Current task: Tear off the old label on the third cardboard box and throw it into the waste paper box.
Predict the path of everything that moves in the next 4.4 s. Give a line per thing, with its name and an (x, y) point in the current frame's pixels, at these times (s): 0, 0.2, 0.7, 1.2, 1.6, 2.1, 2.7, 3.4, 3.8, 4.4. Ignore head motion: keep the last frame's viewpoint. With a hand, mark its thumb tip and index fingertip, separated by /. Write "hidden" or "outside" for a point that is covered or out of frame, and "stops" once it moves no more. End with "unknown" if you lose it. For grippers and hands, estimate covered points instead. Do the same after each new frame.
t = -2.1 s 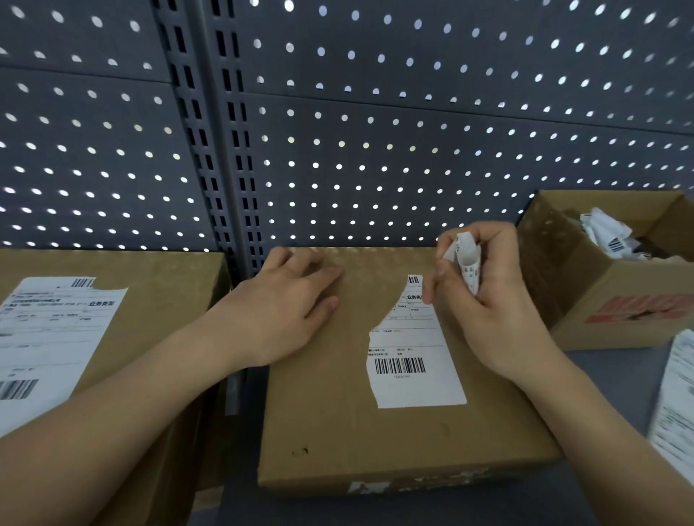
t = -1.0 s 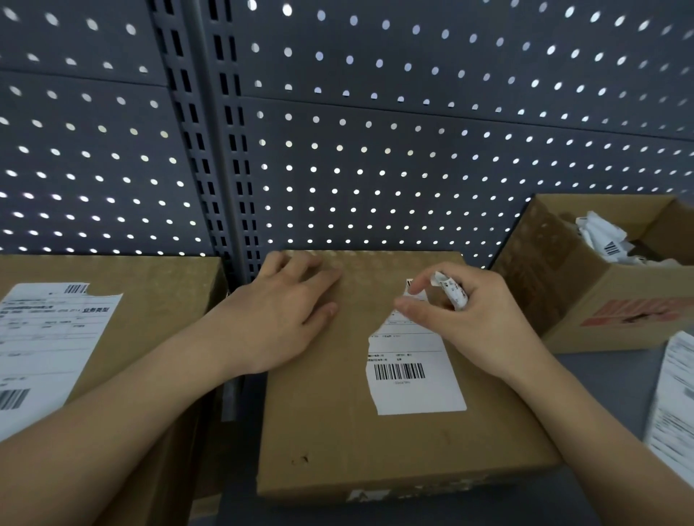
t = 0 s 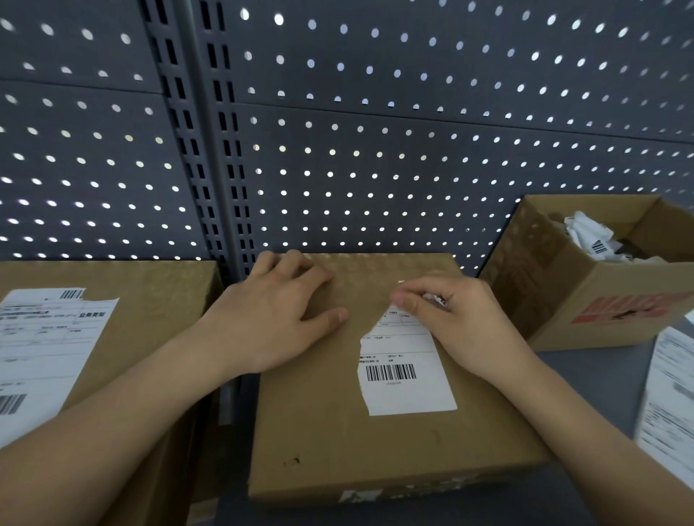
flat brown cardboard box: (386, 377) (383, 379) (382, 379) (376, 381) (369, 384) (366, 384) stops
crumpled white label scraps: (438, 299) (437, 297) (435, 292) (427, 295) (418, 297) (416, 298) hidden hidden hidden hidden
left hand: (347, 309)/(338, 269) (349, 312)/(336, 272) (352, 311)/(335, 280) (344, 311)/(330, 279) (329, 298)/(312, 288) (326, 300)/(336, 282) (325, 295)/(341, 278) stops
right hand: (395, 294)/(392, 303) (431, 270)/(405, 256) (420, 281)/(402, 274) (400, 290)/(393, 275) (397, 291)/(387, 286) (401, 289)/(393, 286) (403, 290)/(386, 290) (402, 290)/(389, 291) (398, 286)/(386, 288) (396, 282)/(379, 280)

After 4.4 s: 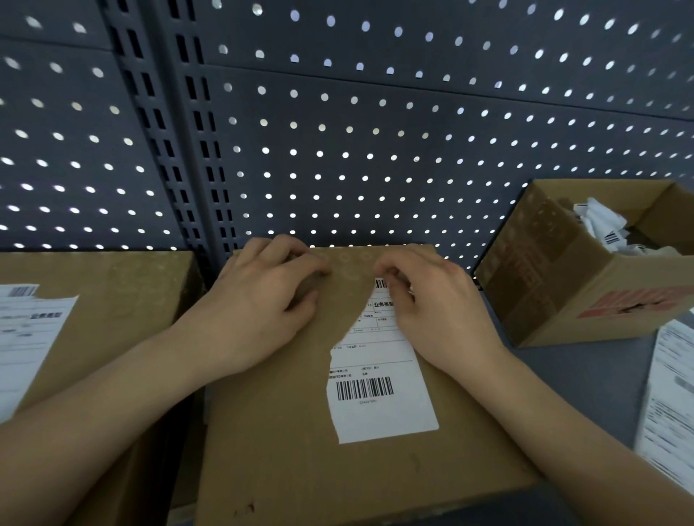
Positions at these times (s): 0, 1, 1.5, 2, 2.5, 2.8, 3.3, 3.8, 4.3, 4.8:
right hand: (393, 275)/(374, 273) (396, 277)/(389, 275) (392, 276)/(399, 283) (399, 282)/(391, 285) (401, 271)/(391, 281) (391, 278)/(386, 281) (404, 285)/(391, 283) (400, 281)/(391, 284) (394, 279)/(384, 279) (387, 271)/(370, 276)

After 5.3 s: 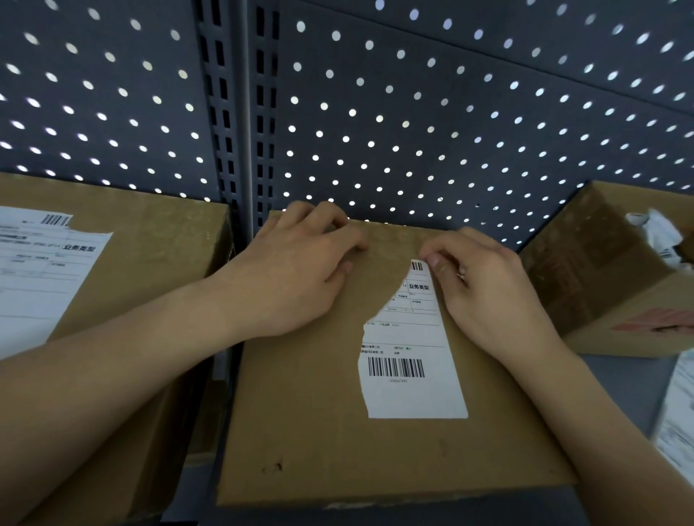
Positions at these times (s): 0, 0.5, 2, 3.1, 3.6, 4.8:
right hand: (436, 255)/(421, 259) (431, 256)/(410, 261) (420, 263)/(409, 253) (422, 255)/(412, 260) (416, 253)/(410, 248) (415, 254)/(410, 258)

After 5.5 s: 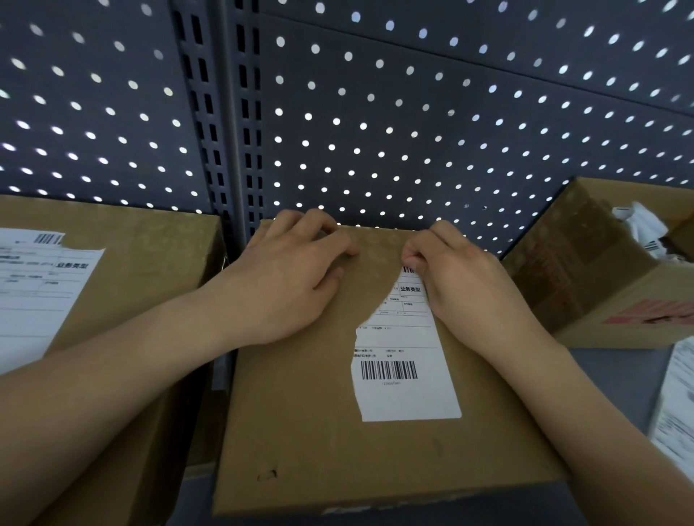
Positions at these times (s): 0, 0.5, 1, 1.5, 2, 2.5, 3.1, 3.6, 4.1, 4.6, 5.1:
crumpled white label scraps: hidden hidden (441, 271) (448, 279) (456, 288) (454, 288) (459, 314) (466, 342) (471, 346) (473, 345) (459, 355)
torn white shipping label: (403, 352) (403, 352) (403, 352) (403, 352) (403, 352) (401, 351) (402, 362) (400, 372) (401, 376) (400, 379) (396, 371)
right hand: (422, 261)/(413, 266) (411, 257)/(402, 260) (408, 261)/(402, 261) (418, 264)/(416, 270) (414, 274)/(416, 226) (414, 273)/(405, 277) (424, 280)/(424, 293) (397, 331)/(420, 319) (409, 333)/(424, 316) (405, 341)/(417, 329) (387, 372)/(393, 249)

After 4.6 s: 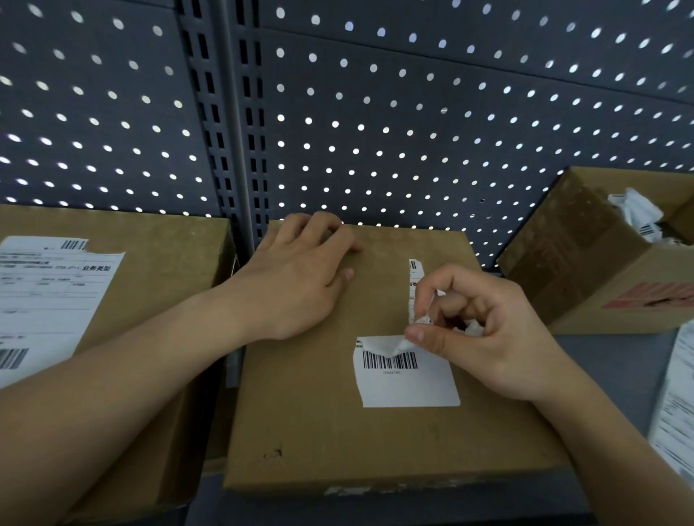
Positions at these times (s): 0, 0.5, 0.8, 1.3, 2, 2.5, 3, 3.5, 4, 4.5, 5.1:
flat brown cardboard box: (382, 355) (379, 354) (389, 350) (393, 348) (396, 349) (396, 347) (395, 351) (395, 353) (396, 356) stops
crumpled white label scraps: (472, 328) (458, 336) hidden hidden hidden hidden (556, 335) (484, 284) (476, 290) (486, 272) (483, 235)
torn white shipping label: (404, 363) (399, 354) (403, 353) (416, 359) (427, 369) (430, 365) (487, 326) (484, 284) (478, 290) (487, 272) (484, 235)
left hand: (356, 263)/(366, 239) (353, 264)/(363, 243) (360, 267)/(366, 243) (363, 267)/(366, 245) (365, 271)/(367, 246) stops
right hand: (408, 327)/(418, 315) (392, 355)/(392, 241) (385, 341)/(372, 314) (422, 336)/(419, 340) (404, 360)/(445, 351) (411, 375)/(395, 288) (480, 305)/(475, 317) (459, 284)/(455, 283) (495, 239)/(474, 243) (486, 211)/(489, 262) (475, 237)/(461, 192)

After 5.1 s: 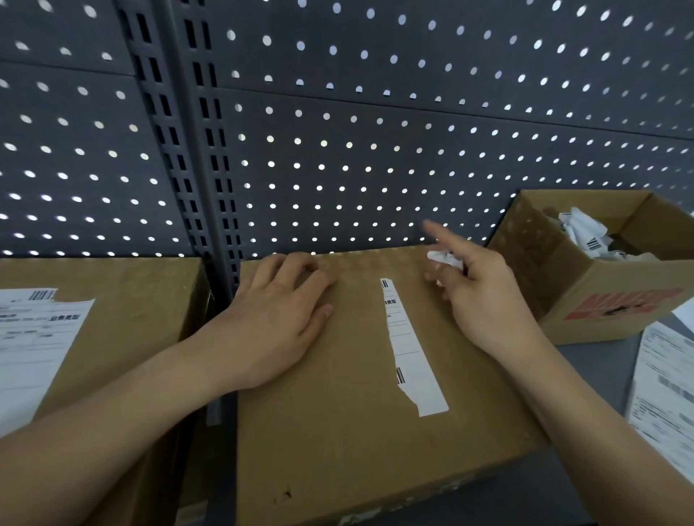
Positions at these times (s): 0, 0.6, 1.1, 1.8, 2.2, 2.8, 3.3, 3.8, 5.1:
crumpled white label scraps: (445, 259) (417, 267) (410, 279) (398, 281) (410, 274) (389, 279) (401, 273) (390, 281) (409, 273)
torn white shipping label: (445, 259) (417, 267) (410, 279) (398, 281) (410, 274) (389, 279) (401, 273) (390, 281) (409, 273)
right hand: (438, 262)/(421, 220) (389, 276)/(396, 274) (388, 284)/(377, 273) (398, 285)/(376, 278) (394, 277)/(386, 276) (405, 291)/(366, 274) (391, 282)/(379, 263) (415, 292)/(377, 277) (407, 284)/(392, 277)

